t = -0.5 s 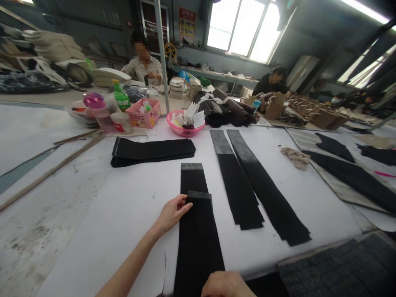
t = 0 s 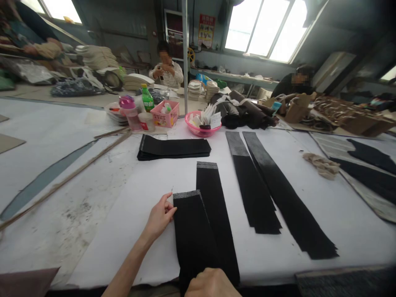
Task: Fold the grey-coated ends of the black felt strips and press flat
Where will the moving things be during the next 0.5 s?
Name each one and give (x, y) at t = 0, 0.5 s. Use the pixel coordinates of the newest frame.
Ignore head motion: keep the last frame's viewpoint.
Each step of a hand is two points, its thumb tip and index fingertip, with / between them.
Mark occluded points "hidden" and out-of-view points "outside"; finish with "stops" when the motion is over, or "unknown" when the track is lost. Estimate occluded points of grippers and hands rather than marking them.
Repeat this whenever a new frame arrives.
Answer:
left hand: (179, 206)/(176, 194) (174, 190)/(171, 182)

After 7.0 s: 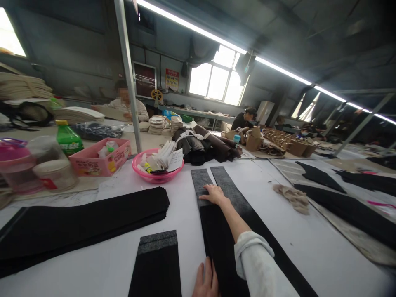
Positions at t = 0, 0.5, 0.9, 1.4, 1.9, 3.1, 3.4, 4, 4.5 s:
bunch of black felt strips with grey ends: (220, 246) (226, 251) (228, 248) (231, 253) (248, 280) outside outside outside outside
left hand: (215, 285)/(219, 266) (214, 286)/(223, 267) (214, 285)/(222, 268) outside/(222, 277) (225, 281)/(202, 226) unknown
right hand: (200, 197)/(203, 188) (210, 205)/(214, 194) (223, 200)/(218, 196) (230, 201)/(227, 198) (270, 241)/(278, 243) unknown

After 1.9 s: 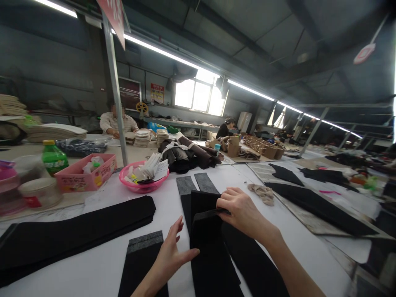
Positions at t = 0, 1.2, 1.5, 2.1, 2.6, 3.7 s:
bunch of black felt strips with grey ends: (210, 243) (194, 233) (188, 279) outside outside outside
left hand: (196, 248)/(181, 217) (136, 249)/(154, 219) (115, 273)/(133, 248) outside outside outside

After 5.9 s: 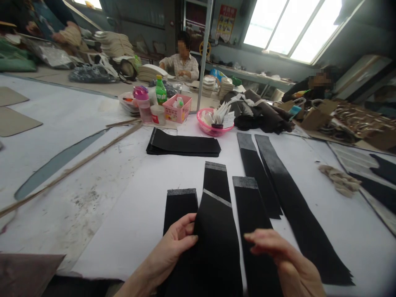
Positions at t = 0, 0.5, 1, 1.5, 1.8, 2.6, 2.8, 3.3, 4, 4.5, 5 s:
black felt strip with grey end: (213, 247) (190, 243) (181, 235) (181, 231) (181, 228) (181, 225) stops
left hand: (200, 238)/(203, 216) (175, 248)/(179, 228) (169, 202)/(167, 209) (169, 200)/(166, 208) stops
right hand: (272, 255)/(249, 243) (204, 207)/(209, 218) (190, 203)/(198, 209) (192, 200)/(200, 209) (194, 198)/(198, 204) stops

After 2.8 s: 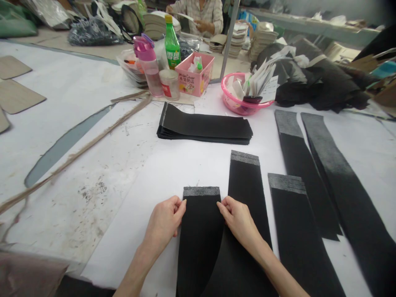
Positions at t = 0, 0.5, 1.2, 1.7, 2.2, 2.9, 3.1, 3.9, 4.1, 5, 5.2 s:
black felt strip with grey end: (203, 245) (205, 238) (204, 238) (204, 240) (203, 242) (204, 246) (204, 245) (207, 252) (206, 253) (208, 256) (209, 257)
left hand: (187, 201)/(181, 217) (190, 202)/(182, 217) (190, 203)/(183, 217) (189, 203)/(182, 217) (188, 202)/(182, 216) (186, 202)/(181, 216) (187, 202)/(181, 215) (194, 207)/(202, 197) (197, 209)/(208, 197) (192, 208)/(200, 197) (190, 208)/(199, 197)
right hand: (220, 203)/(227, 214) (222, 203)/(227, 212) (222, 204)/(225, 212) (221, 203)/(225, 211) (221, 204)/(225, 212) (220, 203)/(225, 211) (221, 204)/(225, 209) (221, 205)/(224, 207) (221, 205)/(224, 206) (218, 207)/(210, 198) (220, 205)/(213, 197)

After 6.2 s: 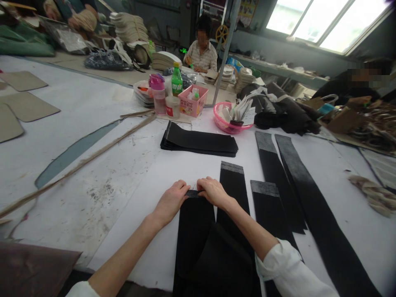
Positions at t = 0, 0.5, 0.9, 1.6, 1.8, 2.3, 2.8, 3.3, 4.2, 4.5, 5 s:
black felt strip with grey end: (192, 193) (193, 194) (192, 195) (192, 194) (191, 194) (192, 195) (194, 196) (197, 195) (203, 196) (205, 195) (206, 196)
left hand: (187, 195)/(192, 190) (188, 195)/(191, 193) (186, 197)/(190, 194) (185, 200)/(191, 193) (183, 199)/(188, 193) (183, 201)/(189, 194) (185, 201)/(192, 195) (191, 200)/(196, 195) (195, 201)/(203, 194) stops
right hand: (199, 194)/(199, 191) (199, 193)/(194, 191) (200, 195)/(193, 192) (200, 195)/(192, 192) (200, 196)/(192, 192) (200, 196)/(192, 192) (201, 196)/(197, 194) (203, 197)/(198, 195) (209, 196)/(205, 194) (212, 195)/(210, 195) (213, 194)/(211, 194)

